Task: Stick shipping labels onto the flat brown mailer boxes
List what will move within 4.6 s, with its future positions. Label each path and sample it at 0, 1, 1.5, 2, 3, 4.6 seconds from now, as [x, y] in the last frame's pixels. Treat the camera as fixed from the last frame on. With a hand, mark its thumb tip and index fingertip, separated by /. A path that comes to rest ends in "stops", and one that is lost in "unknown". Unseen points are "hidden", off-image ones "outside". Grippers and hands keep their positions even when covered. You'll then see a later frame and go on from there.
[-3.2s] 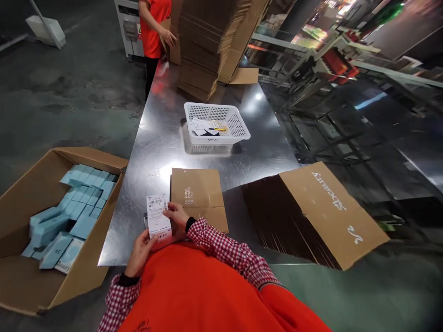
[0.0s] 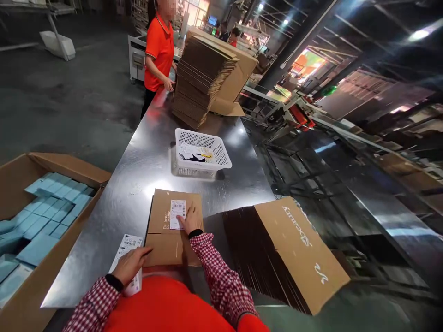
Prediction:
flat brown mailer box: [173, 229] [150, 236] [139, 239] [146, 230] stops
strip of shipping labels on backing paper: [129, 262] [114, 275] [92, 301] [82, 297] [86, 291] outside
white shipping label: [178, 214] [154, 218] [141, 220] stops
left hand: [143, 259]/[151, 248] [114, 262]/[105, 266] [87, 287]/[78, 293] [70, 275]/[61, 276] [78, 282]/[87, 283] outside

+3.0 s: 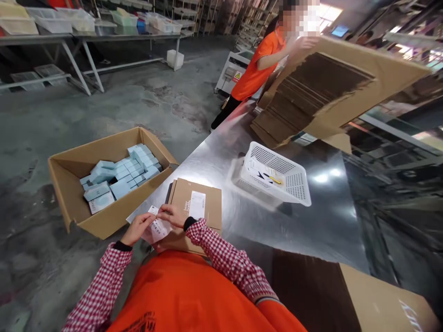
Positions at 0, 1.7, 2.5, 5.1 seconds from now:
strip of shipping labels on backing paper: [157, 227] [133, 293] [139, 290] hidden
left hand: [156, 217]/[157, 223] [141, 270]/[138, 276] [138, 288]/[145, 287] unknown
right hand: [156, 217]/[159, 219] [162, 273]/[156, 270] [162, 284]/[158, 279] outside

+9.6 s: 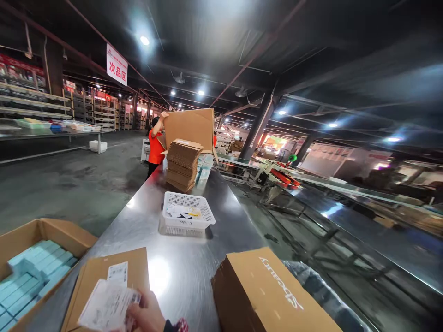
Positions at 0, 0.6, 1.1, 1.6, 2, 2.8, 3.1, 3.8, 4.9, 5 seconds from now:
flat brown mailer box: [111, 290] [111, 290] [111, 290] [111, 290] [111, 290] [111, 290] [111, 290] [111, 290] [111, 310] [103, 320]
strip of shipping labels on backing paper: [109, 306] outside outside outside outside outside [103, 301] [107, 297] outside outside
white shipping label: [118, 275] [118, 275] [118, 275] [118, 275] [118, 275] [118, 275] [118, 275] [118, 275] [121, 283] [116, 291]
small white paper slip: hidden hidden outside outside outside [134, 286] [130, 254] [141, 243] [182, 234] [182, 234]
right hand: [123, 306]/[124, 299] outside [133, 331]/outside outside outside [132, 287]/[134, 292] [141, 253]/[141, 254] [157, 248]/[153, 245] [147, 303]/[146, 305] [142, 310]/[140, 310]

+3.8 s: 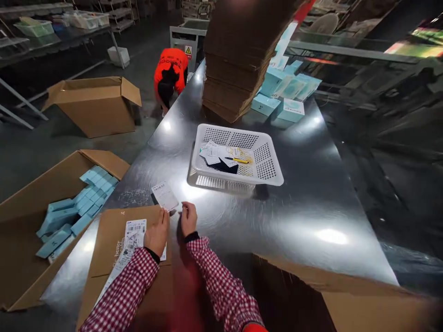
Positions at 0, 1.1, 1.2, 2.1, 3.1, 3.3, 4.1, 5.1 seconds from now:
flat brown mailer box: [125, 266] [132, 265] [125, 273] [208, 238] stops
flat brown mailer box: hidden hidden hidden [115, 283] [108, 289] stops
strip of shipping labels on backing paper: [121, 263] [69, 320] outside outside outside outside outside hidden
white shipping label: [137, 235] [142, 240] [137, 246] [203, 225] stops
white shipping label: hidden hidden hidden hidden outside outside outside [130, 250]
small white paper slip: [165, 196] [220, 190] stops
left hand: [160, 226]/[167, 210] [87, 293]/[92, 291] [80, 300]/[85, 301] [84, 291]/[85, 294] unknown
right hand: [182, 209]/[177, 204] [165, 278]/[167, 271] [159, 285]/[161, 274] [155, 284]/[164, 261] outside outside outside [114, 256]/[123, 234]

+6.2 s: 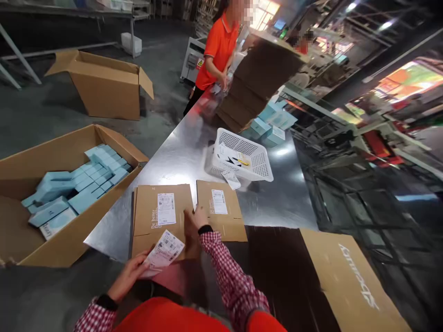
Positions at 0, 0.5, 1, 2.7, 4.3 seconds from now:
flat brown mailer box: [163, 222] [177, 227] [229, 216] stops
flat brown mailer box: hidden [162, 220] [162, 220] [162, 220] [179, 224]
strip of shipping labels on backing paper: [161, 255] [137, 257] [149, 273] [158, 291] [146, 271]
white shipping label: [166, 208] [177, 208] [224, 202] stops
white shipping label: [165, 250] [141, 245] [151, 262] [156, 259] [179, 206]
left hand: [151, 261]/[156, 259] [130, 268]/[130, 258] [146, 288]/[147, 281] [161, 280]/[162, 268] [137, 264]/[139, 263]
right hand: [187, 206]/[194, 204] [209, 218]/[210, 215] [190, 252]/[188, 242] [167, 235]/[165, 242] [215, 213]/[214, 206]

